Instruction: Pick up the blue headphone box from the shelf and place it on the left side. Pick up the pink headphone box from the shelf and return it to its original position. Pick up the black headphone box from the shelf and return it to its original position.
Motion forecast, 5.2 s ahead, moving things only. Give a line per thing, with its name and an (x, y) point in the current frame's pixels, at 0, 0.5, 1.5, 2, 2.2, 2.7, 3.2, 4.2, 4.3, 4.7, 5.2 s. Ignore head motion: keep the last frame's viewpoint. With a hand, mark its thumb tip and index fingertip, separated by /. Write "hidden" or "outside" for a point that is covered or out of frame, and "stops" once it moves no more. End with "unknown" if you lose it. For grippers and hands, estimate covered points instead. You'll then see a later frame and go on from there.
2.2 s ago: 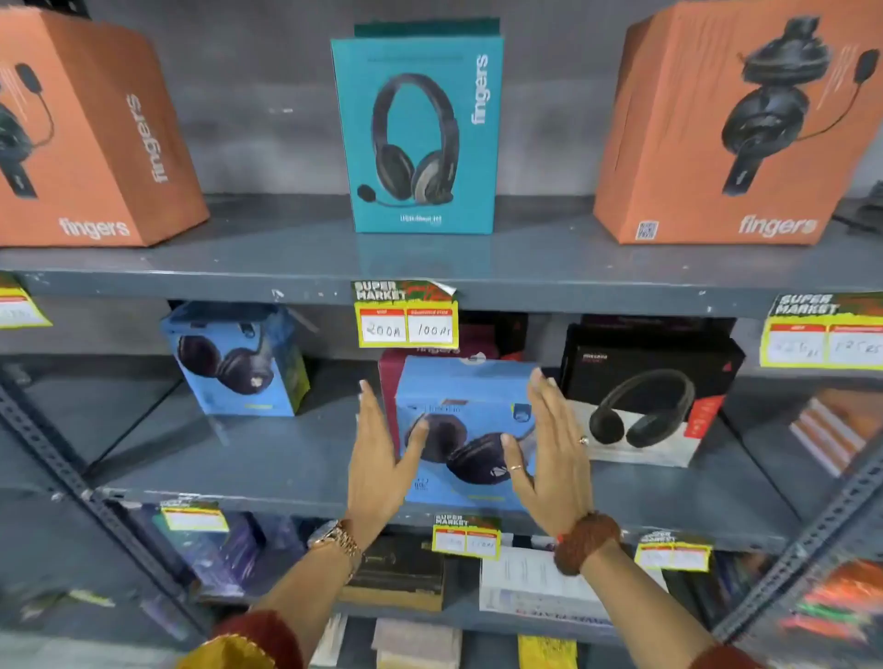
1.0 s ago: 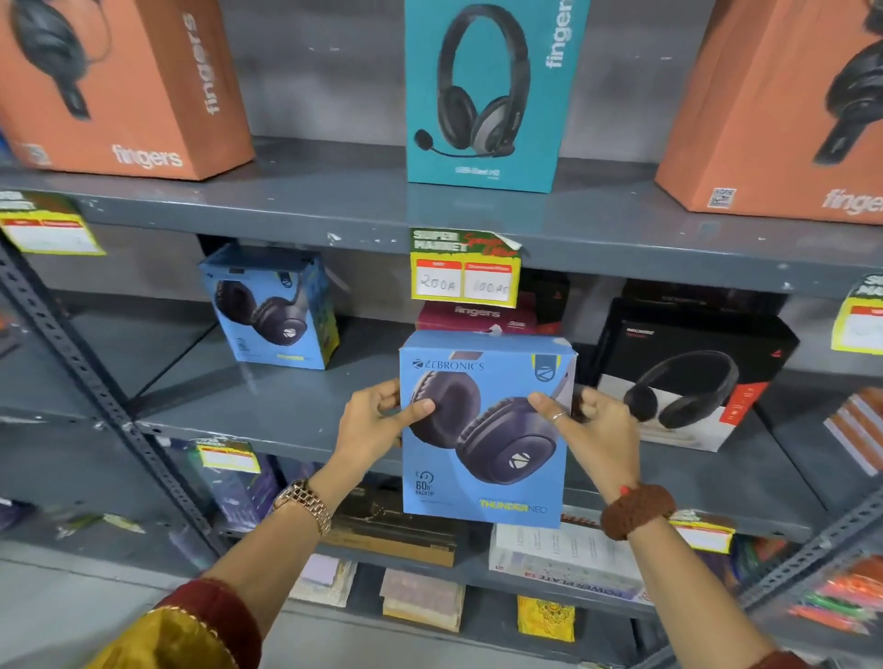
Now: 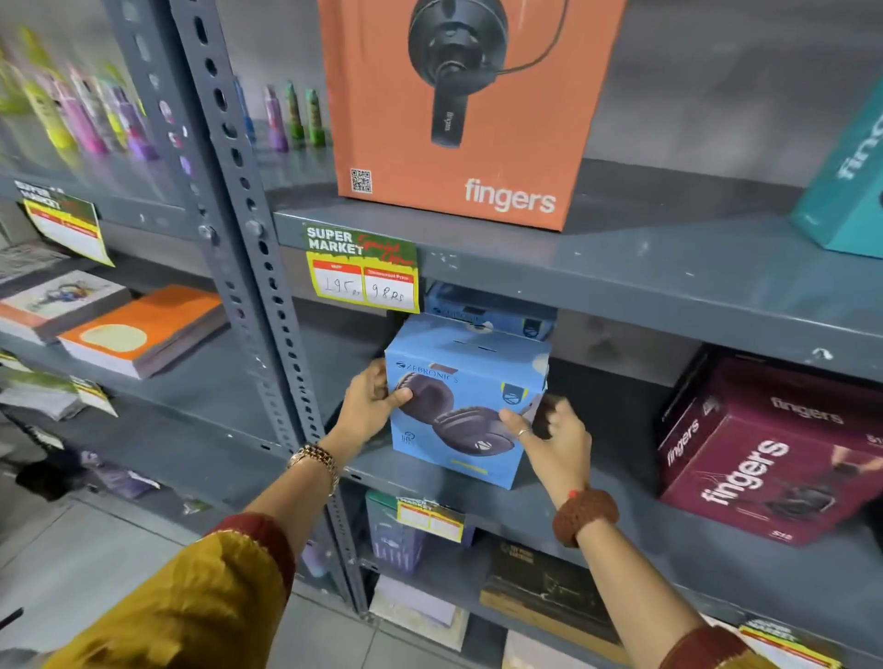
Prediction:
pink Fingers headphone box: (780, 462) (780, 462) (796, 482) (795, 560) (761, 560) (648, 465) (637, 460) stops
left hand: (407, 394)/(401, 370) (427, 465)/(414, 449) (731, 473)/(704, 433) (692, 506)/(682, 460) (657, 513)/(652, 463) (579, 503)/(576, 436) (590, 528)/(573, 485) outside outside outside outside
right hand: (504, 412)/(525, 399) (594, 494)/(612, 465) (857, 505)/(862, 478) outside (852, 582)/(849, 528) (703, 513)/(722, 447) (767, 548)/(785, 495) outside outside outside outside

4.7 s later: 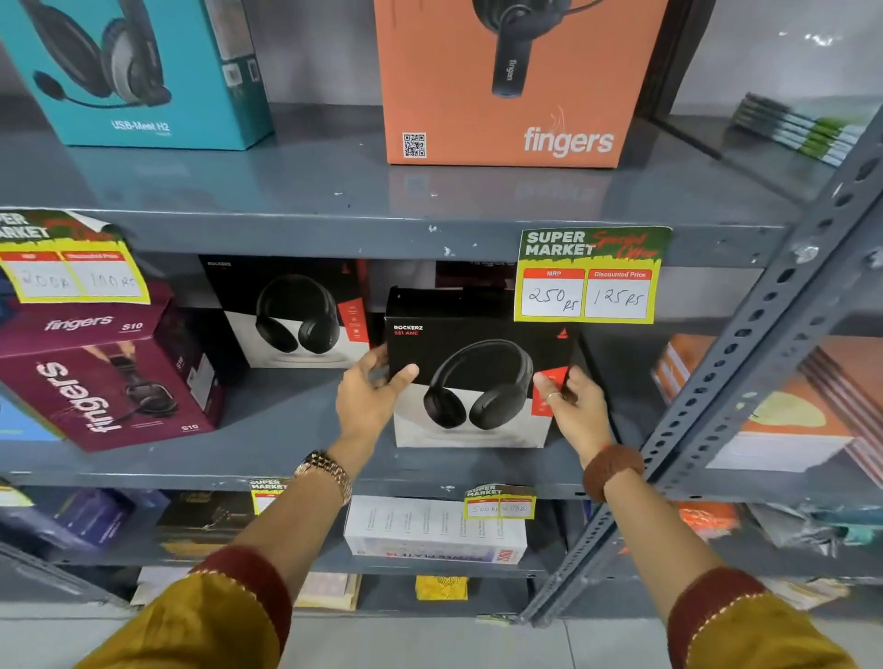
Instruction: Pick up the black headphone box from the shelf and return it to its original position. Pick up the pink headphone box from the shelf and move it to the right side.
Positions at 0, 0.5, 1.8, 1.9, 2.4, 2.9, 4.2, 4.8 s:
pink Fingers headphone box: (105, 379) (105, 379) (105, 379) (105, 379) (117, 373) (126, 462) (487, 383) (516, 387)
black and white headphone box: (476, 381) (445, 434) (292, 361) stops
left hand: (415, 367)/(392, 349) (365, 413)/(348, 395) (124, 441)/(136, 413) (69, 451)/(78, 421) outside/(2, 356) outside (426, 355)/(441, 355) (223, 373)/(211, 364)
right hand: (536, 379)/(542, 388) (514, 422)/(517, 423) (307, 429)/(333, 406) (257, 432)/(276, 404) (124, 379)/(173, 339) (167, 467)/(160, 409) (574, 409)/(570, 364) (476, 362)/(480, 300)

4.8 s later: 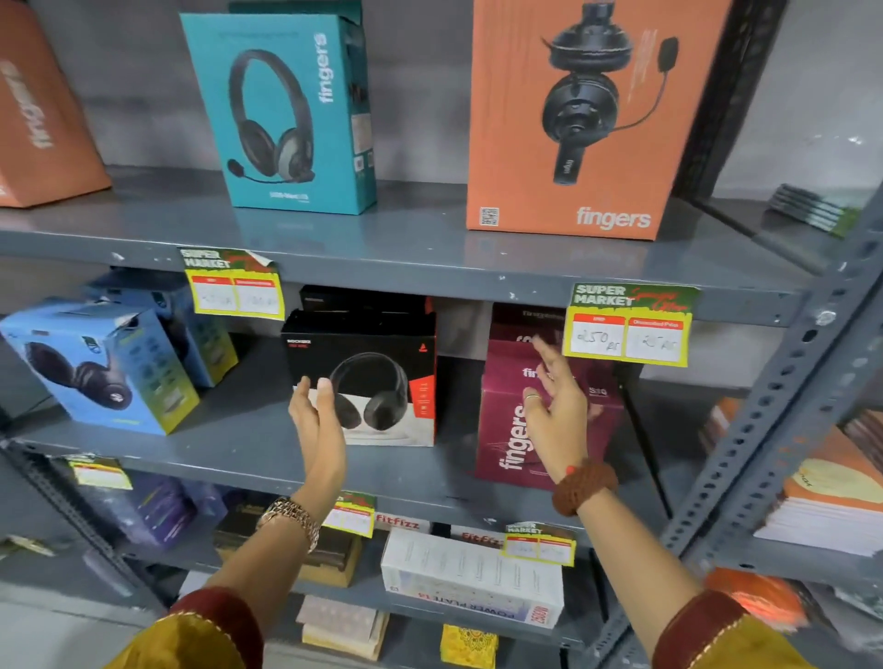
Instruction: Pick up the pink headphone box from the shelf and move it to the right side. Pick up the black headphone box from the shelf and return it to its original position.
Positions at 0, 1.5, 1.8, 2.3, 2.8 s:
black and white headphone box: (364, 386) (336, 391) stops
left hand: (316, 381)/(303, 375) (232, 365)/(260, 375) (179, 399)/(205, 410) outside/(40, 371) outside/(23, 343)
right hand: (522, 393)/(529, 340) (392, 428)/(415, 397) (353, 460)/(351, 440) (156, 411)/(181, 384) (102, 396)/(126, 363)

